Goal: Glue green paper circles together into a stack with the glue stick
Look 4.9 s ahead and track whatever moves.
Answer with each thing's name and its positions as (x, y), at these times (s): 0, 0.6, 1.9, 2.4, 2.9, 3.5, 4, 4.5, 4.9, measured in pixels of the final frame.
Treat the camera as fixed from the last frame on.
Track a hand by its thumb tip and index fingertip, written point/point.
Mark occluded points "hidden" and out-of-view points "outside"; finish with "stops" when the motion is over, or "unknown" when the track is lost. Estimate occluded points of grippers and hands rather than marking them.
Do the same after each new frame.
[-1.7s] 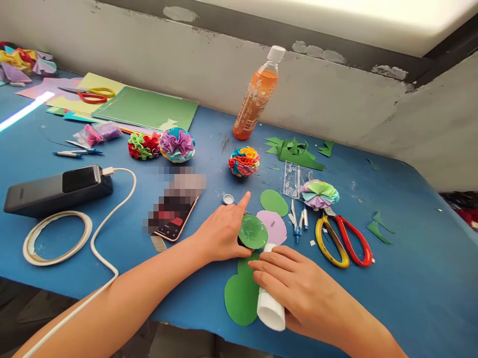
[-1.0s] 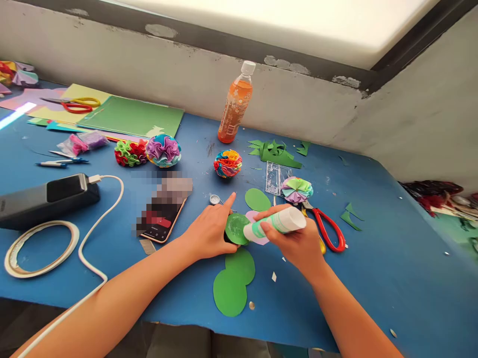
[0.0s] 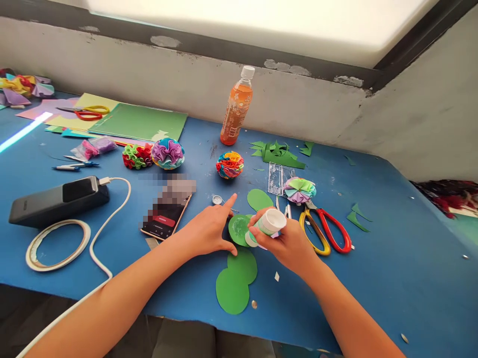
white and green glue stick: (265, 227) (282, 220) (257, 222) (257, 222) (257, 222) (259, 221) (243, 188) stops
thin white stick: (232, 209) (232, 209) (232, 209) hidden hidden (290, 216) (279, 225) (268, 222) (263, 227)
left hand: (236, 251)/(238, 195) (219, 209)/(217, 186) unknown
right hand: (253, 226)/(255, 227) (273, 227)/(284, 203) (234, 204)/(241, 201) (243, 201)/(243, 205) (245, 194)/(243, 192) (287, 210)/(286, 209) (276, 221)/(278, 217) (273, 221)/(265, 216) (266, 224)/(259, 225)

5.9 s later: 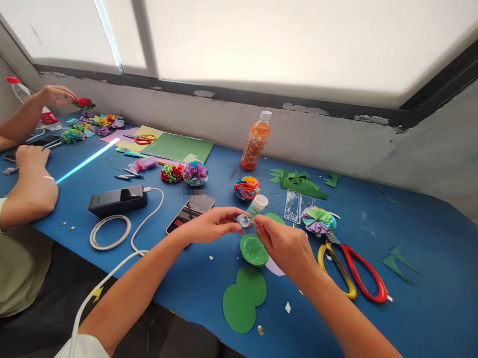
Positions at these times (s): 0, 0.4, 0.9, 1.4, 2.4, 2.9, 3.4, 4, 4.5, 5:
small round glue cap: (243, 220) (244, 222) (245, 223) (245, 224) (238, 222) (233, 224) (235, 224) (230, 221) stops
thin white stick: (250, 221) (251, 221) hidden hidden (256, 225) (255, 246) stops
left hand: (243, 226)/(253, 220) (243, 228)/(253, 221) (245, 229)/(254, 223) (244, 229)/(252, 227) (238, 228)/(244, 220) (231, 224)/(237, 216) (247, 221)/(248, 220) (234, 216)/(224, 223) stops
right hand: (259, 223)/(252, 222) (260, 222)/(255, 224) (258, 221)/(255, 222) (255, 221)/(254, 221) (265, 226)/(262, 229) (265, 245)/(261, 245) (268, 245)/(259, 240) stops

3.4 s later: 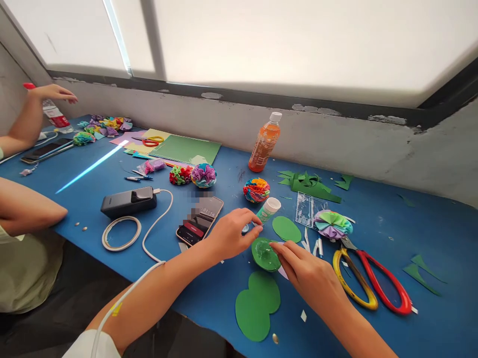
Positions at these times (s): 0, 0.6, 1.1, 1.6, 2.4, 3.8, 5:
left hand: (259, 225)/(259, 224) (244, 220)/(234, 227) (244, 221)/(234, 228) (245, 222)/(235, 227) (249, 224)/(243, 227) (265, 249)/(268, 246) (270, 249)/(279, 234)

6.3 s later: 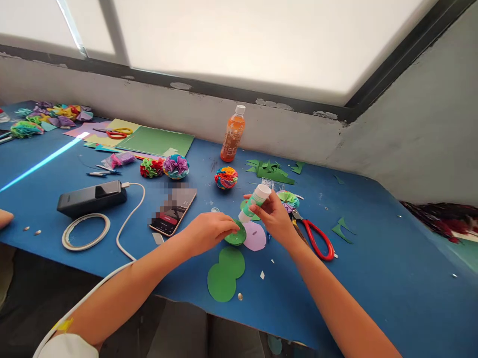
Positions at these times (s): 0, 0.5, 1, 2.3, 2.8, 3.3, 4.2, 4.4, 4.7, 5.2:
white and green glue stick: (255, 203) (249, 221) (245, 222) (244, 222) (245, 222) (245, 221) (243, 221) (246, 226) (247, 226) (242, 222)
left hand: (233, 230)/(239, 232) (231, 223)/(237, 225) (231, 222)/(237, 224) (231, 223)/(235, 222) (227, 217)/(232, 216) (225, 213)/(230, 210) (222, 209)/(227, 206) (221, 207)/(226, 205) stops
right hand: (248, 205)/(251, 195) (242, 228)/(247, 209) (237, 228)/(242, 211) (236, 229)/(241, 211) (237, 230)/(242, 212) (236, 227)/(241, 210) (238, 226)/(238, 215) (237, 230)/(238, 220) stops

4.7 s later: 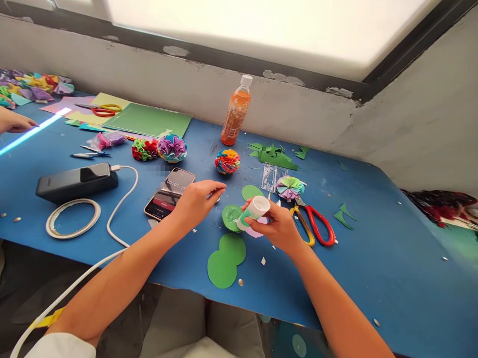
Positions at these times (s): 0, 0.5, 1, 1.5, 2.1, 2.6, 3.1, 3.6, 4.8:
white and green glue stick: (252, 213) (246, 209) (249, 216) (245, 203) (248, 201) (248, 218) (249, 215) (257, 206) (240, 195)
left hand: (223, 190)/(227, 188) (223, 189)/(227, 187) (222, 189)/(226, 187) (222, 188)/(227, 186) (222, 189)/(227, 185) (221, 188)/(225, 185) (222, 189)/(226, 186) (223, 189)/(228, 186) (219, 180)/(224, 178)
right hand: (241, 217)/(241, 207) (242, 218)/(241, 207) (240, 221)/(240, 210) (239, 206)/(240, 192) (242, 205)/(245, 193) (241, 224)/(242, 215) (238, 221)/(239, 210) (249, 211)/(252, 203) (237, 204)/(238, 192)

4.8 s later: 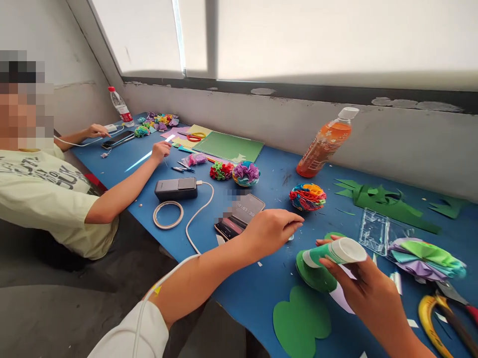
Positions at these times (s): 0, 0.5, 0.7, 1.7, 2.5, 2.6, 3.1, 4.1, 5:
white and green glue stick: (333, 254) (383, 286) (369, 281) (373, 297) (386, 325) (386, 325) (386, 325) (386, 325) (419, 340)
green paper circle: (311, 310) (311, 310) (311, 310) (311, 310) outside outside (325, 284) (321, 287) (334, 298)
left hand: (301, 225)/(306, 224) (301, 230)/(307, 228) (300, 231)/(307, 229) (306, 234)/(301, 232) (306, 234)/(305, 232) (306, 233)/(305, 231) (302, 229)/(300, 227) (302, 230)/(301, 229) (318, 247)/(303, 237)
right hand: (325, 263)/(324, 246) (366, 286)/(356, 268) (358, 284)/(347, 262) (356, 295)/(360, 285) outside outside (346, 307)/(319, 278) (306, 321)/(303, 276) (422, 350)/(404, 310)

